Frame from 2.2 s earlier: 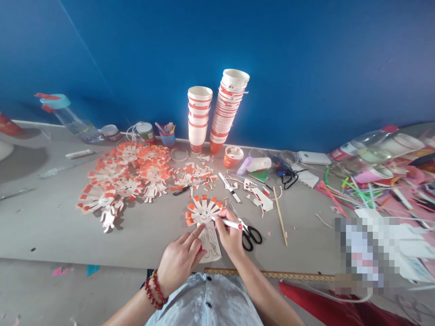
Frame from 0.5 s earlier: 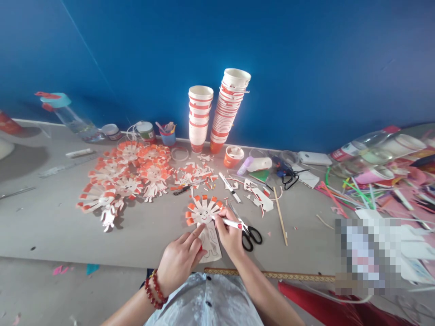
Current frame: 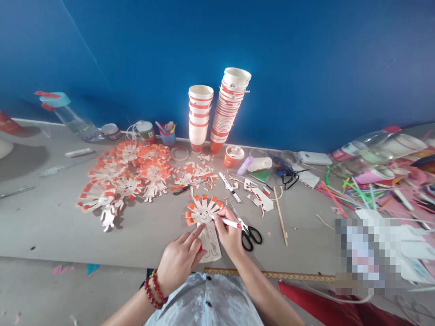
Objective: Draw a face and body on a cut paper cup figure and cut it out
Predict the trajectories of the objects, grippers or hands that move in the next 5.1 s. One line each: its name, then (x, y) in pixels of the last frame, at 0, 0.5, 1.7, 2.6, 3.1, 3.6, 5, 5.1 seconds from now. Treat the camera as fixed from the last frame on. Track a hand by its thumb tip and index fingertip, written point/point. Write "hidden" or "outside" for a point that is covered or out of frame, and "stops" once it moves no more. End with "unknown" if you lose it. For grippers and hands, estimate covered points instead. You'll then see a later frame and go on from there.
white marker with red end: (228, 222) (227, 222) (222, 224) (221, 224) (226, 225) (246, 246) (238, 280) (241, 278)
red marker cap: (201, 248) (201, 248) (201, 249) (201, 249) (201, 249) (196, 255) (210, 283) (210, 283)
left hand: (203, 249)/(200, 251) (203, 248)/(199, 251) (205, 248)/(200, 250) (204, 248)/(200, 251) (204, 248)/(200, 250) (201, 255)/(201, 256) (224, 294)/(212, 288) (222, 293)/(211, 289)
right hand: (217, 214)/(217, 222) (216, 215)/(217, 221) (208, 218)/(210, 224) (209, 218)/(211, 225) (217, 218)/(217, 226) (234, 236)/(233, 247) (221, 275)/(223, 290) (225, 269)/(227, 285)

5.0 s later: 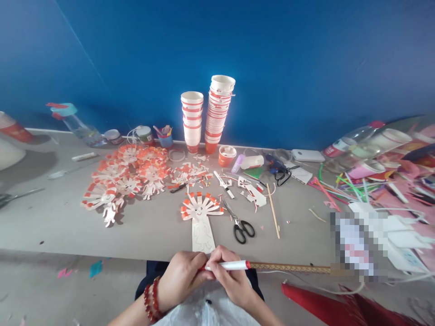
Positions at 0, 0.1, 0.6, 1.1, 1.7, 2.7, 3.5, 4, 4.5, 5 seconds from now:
white marker with red end: (228, 265) (230, 264) (224, 224) (220, 222) (219, 222) (219, 222) (219, 223) (218, 224) (216, 224) (215, 225)
left hand: (214, 277)/(204, 276) (211, 276)/(204, 276) (201, 243)/(198, 245) stops
right hand: (212, 261)/(214, 275) (215, 256)/(217, 271) (212, 221)/(212, 223) (211, 219)/(211, 225) (209, 218)/(211, 224) (208, 219)/(210, 224) (209, 220)/(211, 226) (208, 222)/(210, 227) stops

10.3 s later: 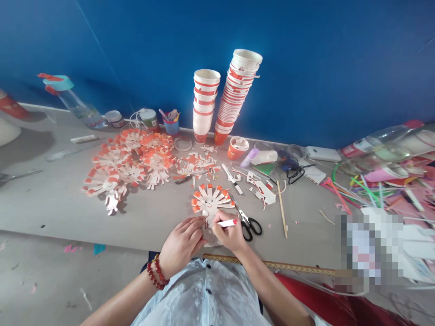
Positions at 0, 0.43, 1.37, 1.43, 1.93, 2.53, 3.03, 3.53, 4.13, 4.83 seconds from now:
white marker with red end: (226, 223) (227, 222) (228, 221) (228, 221) (228, 223) (227, 223) (226, 225) (225, 226) (224, 225) (235, 215)
right hand: (216, 222)/(218, 229) (215, 218)/(217, 226) (217, 219)/(220, 226) (217, 219)/(220, 227) (217, 220)/(220, 228) (216, 222)/(220, 230) (215, 225)/(219, 232) (214, 226)/(217, 233) (213, 227)/(216, 233) (225, 210)/(225, 215)

